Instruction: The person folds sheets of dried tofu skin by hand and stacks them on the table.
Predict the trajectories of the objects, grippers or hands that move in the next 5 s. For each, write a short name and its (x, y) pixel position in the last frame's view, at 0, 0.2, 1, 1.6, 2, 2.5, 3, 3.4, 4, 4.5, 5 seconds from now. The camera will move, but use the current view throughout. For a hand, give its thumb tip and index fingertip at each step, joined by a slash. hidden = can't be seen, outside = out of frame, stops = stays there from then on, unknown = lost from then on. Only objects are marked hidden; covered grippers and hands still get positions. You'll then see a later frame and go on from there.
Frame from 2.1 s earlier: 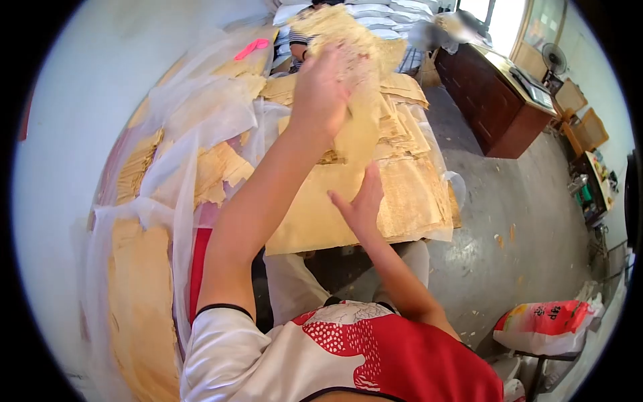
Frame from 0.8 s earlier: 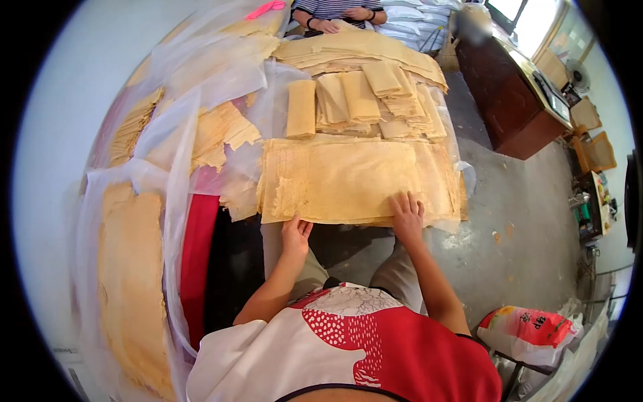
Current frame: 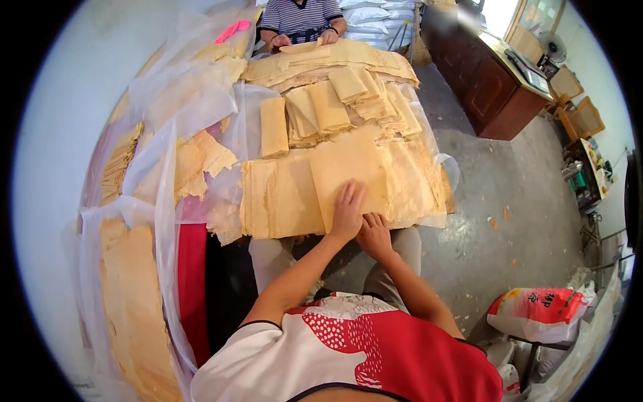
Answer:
large smooth tofu skin sheet: (349, 181) (355, 189) (355, 189) (325, 194) (300, 197) (300, 196) (303, 197) (302, 200) (297, 199) (323, 204) (328, 209)
left hand: (357, 208)/(362, 188) (364, 217)/(366, 197) (318, 201)/(315, 186) (282, 220)/(275, 204) (281, 224)/(273, 208) (281, 216)/(261, 195) (317, 189)/(310, 171) (313, 188)/(298, 167) (334, 217)/(337, 202) (285, 238)/(287, 221) (291, 205)/(283, 199)
right hand: (361, 231)/(361, 217) (377, 237)/(378, 225) (347, 240)/(349, 227) (376, 183)/(372, 183) (304, 234)/(290, 220) (305, 235)/(290, 223) (300, 243)/(296, 224) (303, 239)/(291, 221) (311, 240)/(302, 231) (357, 216)/(351, 209) (361, 197)/(363, 203)

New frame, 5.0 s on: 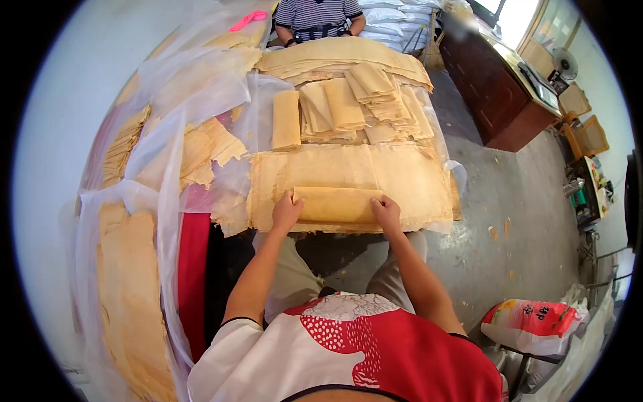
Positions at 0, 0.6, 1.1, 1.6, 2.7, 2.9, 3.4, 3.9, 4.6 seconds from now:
large smooth tofu skin sheet: (338, 205) (336, 205) (331, 205) (313, 144) (291, 114) stops
large smooth tofu skin sheet: (352, 171) (352, 171) (352, 171) (352, 171) (352, 171) (352, 171) (352, 171) (346, 185) (359, 187)
left hand: (302, 198)/(293, 192) (341, 209)/(340, 187) (315, 200)/(311, 184) (285, 148)/(286, 147) (275, 199)/(273, 195) (280, 197)/(280, 197) (280, 183)/(274, 181) (280, 174)/(279, 175) (308, 203)/(309, 196)
right hand: (373, 196)/(374, 203) (353, 203)/(355, 181) (350, 207)/(358, 186) (360, 201)/(370, 182) (333, 233)/(336, 207) (332, 232)/(335, 206) (336, 232)/(336, 206) (335, 232)/(336, 206) (330, 230)/(336, 205)

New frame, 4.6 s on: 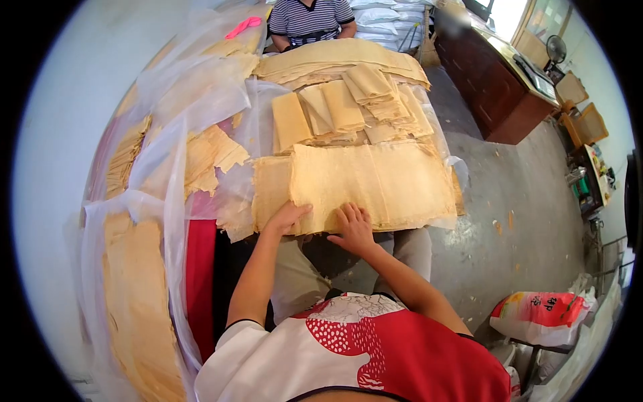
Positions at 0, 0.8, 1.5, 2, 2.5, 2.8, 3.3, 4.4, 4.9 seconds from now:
large smooth tofu skin sheet: (362, 186) (430, 169) (342, 186) (354, 160) (346, 184) (351, 191) (352, 195) (366, 187) (356, 191)
left hand: (312, 205)/(313, 198) (344, 222)/(343, 200) (292, 199)/(310, 192) (272, 165)/(284, 155) (243, 199)/(251, 192) (234, 212)/(241, 202) (363, 244)/(355, 223) (330, 201)/(339, 192) (348, 215)/(354, 190)
right hand: (335, 231)/(340, 206) (500, 154)/(493, 145) (329, 248)/(324, 230) (397, 181)/(404, 170) (412, 175)/(420, 167) (419, 176)/(427, 169) (422, 179)/(431, 172) (425, 170)/(435, 164) (415, 195)/(425, 179)

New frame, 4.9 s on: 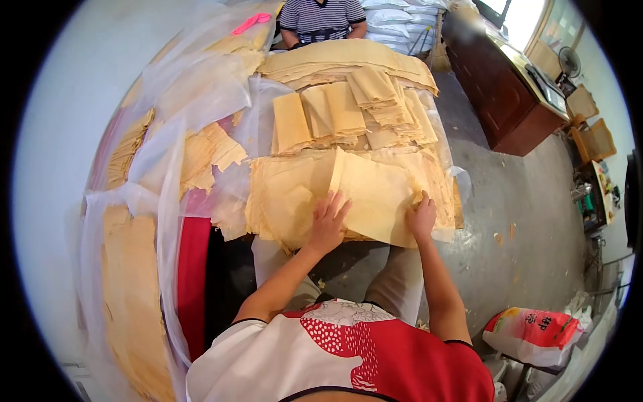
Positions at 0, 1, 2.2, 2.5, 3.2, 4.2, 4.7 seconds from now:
large smooth tofu skin sheet: (352, 198) (333, 195) stops
ragged torn tofu skin sheet: (196, 161) (196, 161) (181, 135) (186, 127) (144, 192) (145, 197) (145, 197)
left hand: (341, 222)/(348, 198) (305, 228)/(305, 219) (136, 129)/(130, 124) (150, 108)/(145, 102) (100, 204)/(93, 206) (227, 163)/(225, 155) (236, 171)/(228, 152)
right hand: (413, 205)/(424, 190) (347, 239)/(345, 216) (348, 235)/(344, 218) (346, 236)/(346, 214) (349, 229)/(351, 209) (370, 229)/(373, 212) (372, 232)/(375, 216)

